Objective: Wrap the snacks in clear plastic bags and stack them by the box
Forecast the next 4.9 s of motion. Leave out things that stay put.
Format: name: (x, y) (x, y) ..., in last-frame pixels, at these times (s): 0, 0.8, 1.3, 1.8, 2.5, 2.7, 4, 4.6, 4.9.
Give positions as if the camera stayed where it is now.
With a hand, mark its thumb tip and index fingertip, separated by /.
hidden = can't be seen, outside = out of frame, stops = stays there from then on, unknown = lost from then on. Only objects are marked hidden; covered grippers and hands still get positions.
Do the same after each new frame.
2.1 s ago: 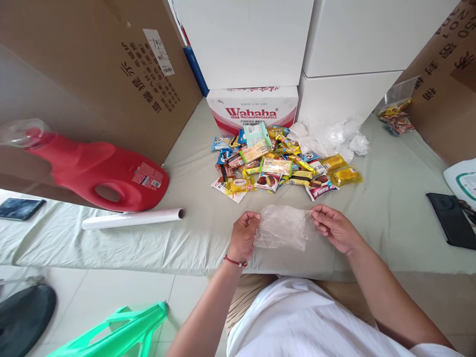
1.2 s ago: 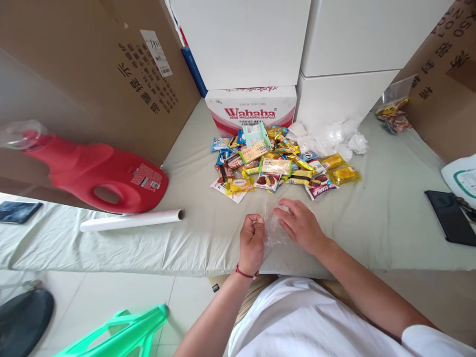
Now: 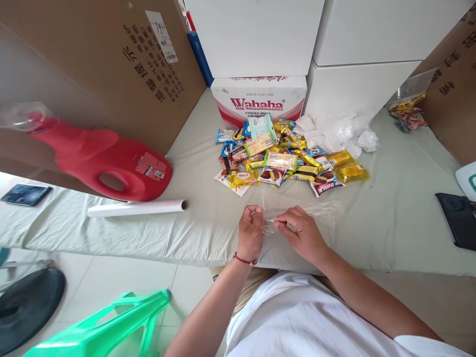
clear plastic wrap sheet: (292, 215) (286, 223) (295, 236) (296, 226) (298, 219) (300, 224) (283, 231) (278, 226) (280, 228)
left hand: (262, 207)/(259, 212) (246, 211)/(241, 217) (250, 204)/(245, 211) (257, 196)/(257, 199) (255, 196)/(255, 199) (257, 196)/(258, 199) (270, 218)/(274, 211) (259, 216)/(254, 198) (258, 216)/(254, 199)
right hand: (275, 223)/(273, 228) (334, 228)/(328, 234) (334, 193)/(335, 198) (332, 183)/(332, 184) (282, 242)/(279, 246) (277, 257)/(274, 262) (295, 224)/(295, 205) (307, 194)/(303, 195) (288, 166)/(281, 155)

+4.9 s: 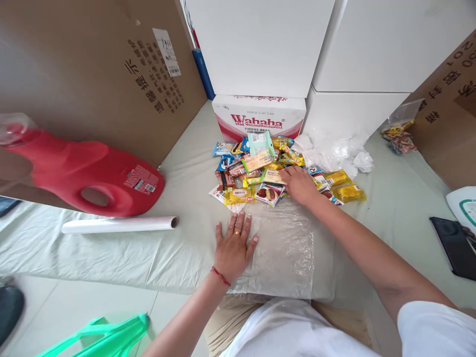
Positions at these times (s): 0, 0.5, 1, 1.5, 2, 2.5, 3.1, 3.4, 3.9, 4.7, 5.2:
clear plastic wrap sheet: (277, 250) (279, 252) (277, 250) (277, 252) (276, 253) (276, 252) (274, 252) (275, 255) (274, 258) (268, 254) (267, 254)
wafer packet with green ends: (276, 176) (271, 155) (258, 148) (288, 154) (296, 156) (290, 150) (264, 174) (275, 209) (268, 241) stops
wafer packet with green ends: (257, 161) (257, 161) (257, 161) (257, 161) (261, 177) (267, 174) (266, 180) (276, 214) (267, 248) stops
right hand: (287, 184)/(281, 172) (273, 161)/(272, 155) (263, 145)/(264, 146) (287, 146)/(289, 145) (269, 171)/(264, 166) (295, 160)/(293, 147) (274, 181)/(270, 167) (276, 222)/(279, 209) (274, 254)/(271, 236) (301, 326)/(288, 300) (305, 277)/(302, 283)

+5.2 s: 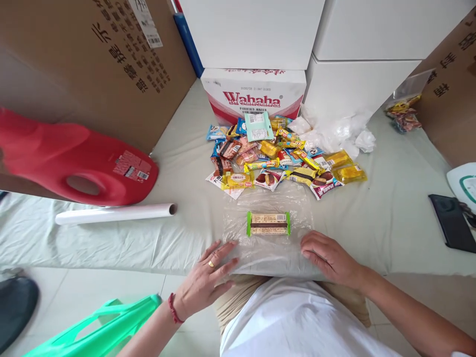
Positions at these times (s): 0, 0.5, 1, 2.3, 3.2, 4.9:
clear plastic wrap sheet: (268, 236) (267, 220) (267, 217) (267, 225) (270, 228) hidden
left hand: (232, 280)/(239, 265) (228, 213)/(227, 215) (258, 247)/(275, 235) (239, 218)/(233, 211) (262, 227)/(249, 212) unknown
right hand: (306, 255)/(303, 260) (296, 204)/(294, 207) (269, 196)/(264, 192) (275, 241)/(254, 236) (293, 218)/(291, 206) unknown

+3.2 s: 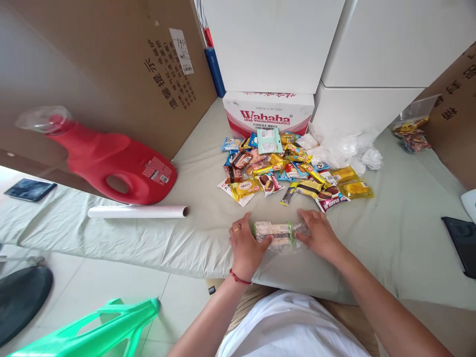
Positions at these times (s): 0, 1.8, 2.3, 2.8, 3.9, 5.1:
clear plastic wrap sheet: (275, 236) hidden (416, 137) stops
wafer packet with green ends: (274, 234) hidden (416, 137) stops
clear plastic wrap sheet: hidden hidden hidden hidden (287, 210) (291, 222)

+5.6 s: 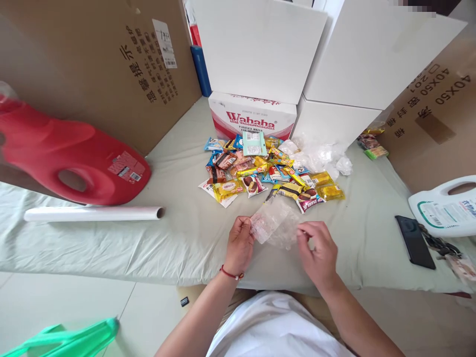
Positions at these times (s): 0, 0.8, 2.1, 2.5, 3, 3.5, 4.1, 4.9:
clear plastic wrap sheet: (277, 222) (283, 223) (286, 222) (290, 220) (291, 225) (291, 229) (285, 223) (288, 244)
left hand: (251, 219)/(251, 226) (260, 230)/(262, 231) (275, 218)/(277, 221) (286, 217)/(281, 217) (276, 211)/(278, 215) (273, 210)/(274, 215) (248, 197)/(248, 205) (256, 238)/(262, 244)
right hand: (301, 232)/(295, 229) (281, 242)/(274, 235) (287, 245)/(278, 244) (288, 245)/(279, 245) (293, 244)/(285, 243) (314, 222)/(311, 221) (312, 220)/(311, 224) (294, 205)/(293, 218)

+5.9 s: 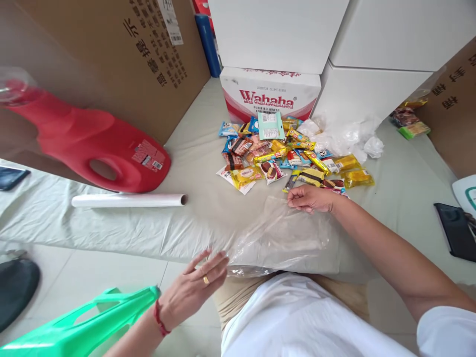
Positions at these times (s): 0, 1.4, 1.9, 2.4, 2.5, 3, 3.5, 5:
clear plastic wrap sheet: (286, 236) (295, 240) (295, 239) (295, 240) (295, 236) (301, 230) (306, 231) (290, 231)
left hand: (219, 275)/(231, 276) (261, 226)/(261, 213) (261, 220)/(258, 202) (261, 219)/(255, 200) (261, 219)/(255, 200) (260, 213)/(259, 196) (282, 265)/(293, 246) (261, 207)/(260, 190)
right hand: (287, 207)/(292, 206) (303, 207)/(297, 198) (318, 194)/(314, 196) (329, 197)/(325, 205) (316, 189)/(320, 198) (315, 175)/(312, 177) (337, 195)/(336, 197) (289, 158)/(286, 161)

